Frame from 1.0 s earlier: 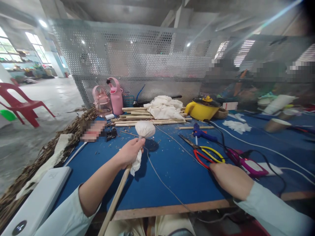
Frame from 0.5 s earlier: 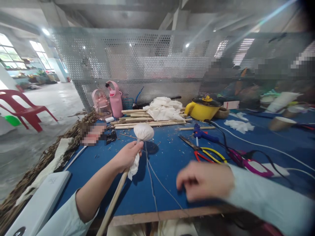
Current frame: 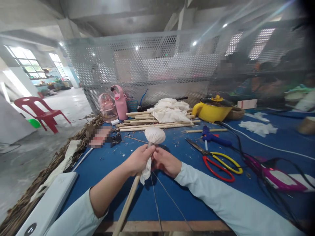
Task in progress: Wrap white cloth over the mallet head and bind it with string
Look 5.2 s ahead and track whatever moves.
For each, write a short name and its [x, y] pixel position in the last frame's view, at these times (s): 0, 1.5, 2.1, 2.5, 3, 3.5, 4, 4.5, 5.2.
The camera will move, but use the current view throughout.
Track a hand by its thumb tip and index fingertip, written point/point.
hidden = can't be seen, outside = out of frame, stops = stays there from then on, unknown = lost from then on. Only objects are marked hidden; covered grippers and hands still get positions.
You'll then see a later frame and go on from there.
wooden mallet with white cloth-wrapped head: [143, 168] [150, 169] [151, 164] [151, 161] [150, 165] [151, 161] [150, 165] [150, 167] [145, 165]
thin grey string: [153, 184] [162, 183] [163, 181] [164, 181] [166, 183] [169, 181] [167, 183] [167, 183] [172, 179]
left hand: [157, 145]/[156, 152] [160, 155]/[155, 158] [155, 148]/[161, 159] [156, 138]/[156, 144] [161, 153]/[157, 160] [156, 151]/[155, 159] [146, 141]/[150, 149] [169, 156]/[161, 141] [154, 147]/[154, 157]
right hand: [155, 150]/[147, 152] [159, 153]/[156, 148] [161, 149]/[157, 148] [158, 149]/[158, 151] [159, 147]/[158, 151] [161, 149]/[161, 150] [159, 148]/[161, 150] [157, 151]/[157, 155] [158, 149]/[163, 154]

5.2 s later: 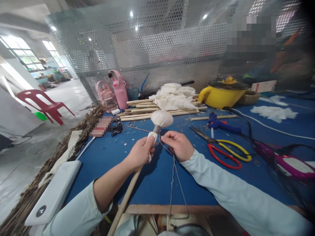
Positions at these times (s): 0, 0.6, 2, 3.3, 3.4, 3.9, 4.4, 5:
wooden mallet with white cloth-wrapped head: [146, 153] [150, 154] [148, 150] [153, 156] [152, 156] [148, 155] [150, 154] [155, 154]
thin grey string: [174, 168] [171, 174] [175, 170] [177, 175] [177, 175] [181, 174] [178, 175] [180, 172]
left hand: [155, 135]/[155, 145] [156, 137]/[159, 148] [158, 138]/[154, 147] [171, 150]/[167, 139] [166, 145]/[164, 144] [160, 137]/[156, 144] [155, 138]/[160, 146] [148, 126]/[148, 125]
right hand: [160, 137]/[165, 142] [163, 138]/[155, 135] [163, 134]/[168, 138] [158, 138]/[160, 143] [158, 137]/[160, 142] [161, 135]/[171, 145] [161, 136]/[163, 145] [161, 136]/[163, 140]

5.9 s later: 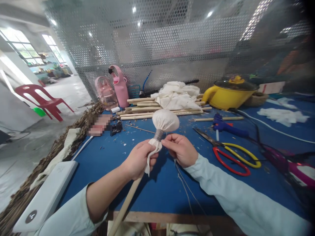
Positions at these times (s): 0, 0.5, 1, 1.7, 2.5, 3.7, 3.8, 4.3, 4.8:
wooden mallet with white cloth-wrapped head: [148, 156] [152, 161] [154, 160] [151, 157] [150, 158] [154, 162] [153, 159] [148, 155] [154, 156]
left hand: [157, 147]/[155, 148] [158, 153]/[163, 159] [164, 136]/[165, 140] [160, 142]/[160, 150] [159, 142]/[160, 151] [175, 155]/[173, 146] [170, 151]/[168, 144] [158, 140]/[156, 148] [160, 144]/[162, 153]
right hand: [160, 141]/[166, 145] [166, 146]/[157, 142] [162, 142]/[164, 144] [162, 143]/[165, 147] [162, 141]/[168, 147] [163, 141]/[163, 144] [164, 138]/[165, 142] [166, 136]/[167, 141] [168, 139]/[163, 137]

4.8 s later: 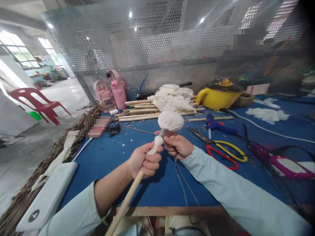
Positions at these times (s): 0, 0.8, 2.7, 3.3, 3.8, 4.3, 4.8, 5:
left hand: [156, 143]/[159, 151] [166, 149]/[163, 145] [178, 155]/[163, 130] [159, 142]/[157, 149] [158, 139]/[153, 147] [159, 152]/[155, 156] unknown
right hand: [163, 138]/[159, 137] [157, 138]/[160, 145] unknown

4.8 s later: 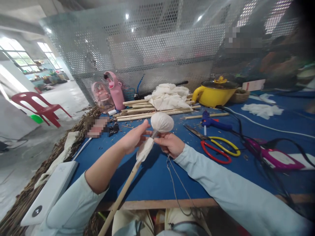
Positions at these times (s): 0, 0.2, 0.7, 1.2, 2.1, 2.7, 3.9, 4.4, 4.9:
wooden mallet with white cloth-wrapped head: [143, 154] [145, 154] [140, 148] [144, 149] [148, 151] [144, 153] [144, 151] [144, 153] [147, 153]
right hand: [154, 139]/[151, 139] [153, 139]/[155, 141] [155, 133]/[158, 138] [155, 135]/[163, 141] [157, 140]/[149, 137] [153, 138]/[151, 140] [153, 140]/[153, 139] [155, 141]/[152, 139] [154, 136]/[155, 139]

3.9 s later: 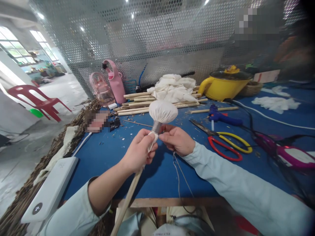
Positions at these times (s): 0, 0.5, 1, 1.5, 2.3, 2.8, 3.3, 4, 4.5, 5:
left hand: [155, 133]/[152, 138] [150, 123]/[157, 130] [159, 143]/[157, 135] [159, 135]/[155, 141] [159, 141]/[161, 149] [170, 132]/[162, 133] [161, 142]/[160, 144] [156, 140]/[156, 141] [153, 139]/[152, 146] [153, 121]/[153, 123]
right hand: [158, 136]/[158, 134] [161, 136]/[157, 134] [160, 131]/[160, 134] [160, 133]/[162, 139] [162, 139]/[157, 136] [157, 138]/[160, 140] [157, 134]/[159, 138] [162, 130]/[170, 138] [159, 135]/[158, 137] [157, 133]/[161, 137]

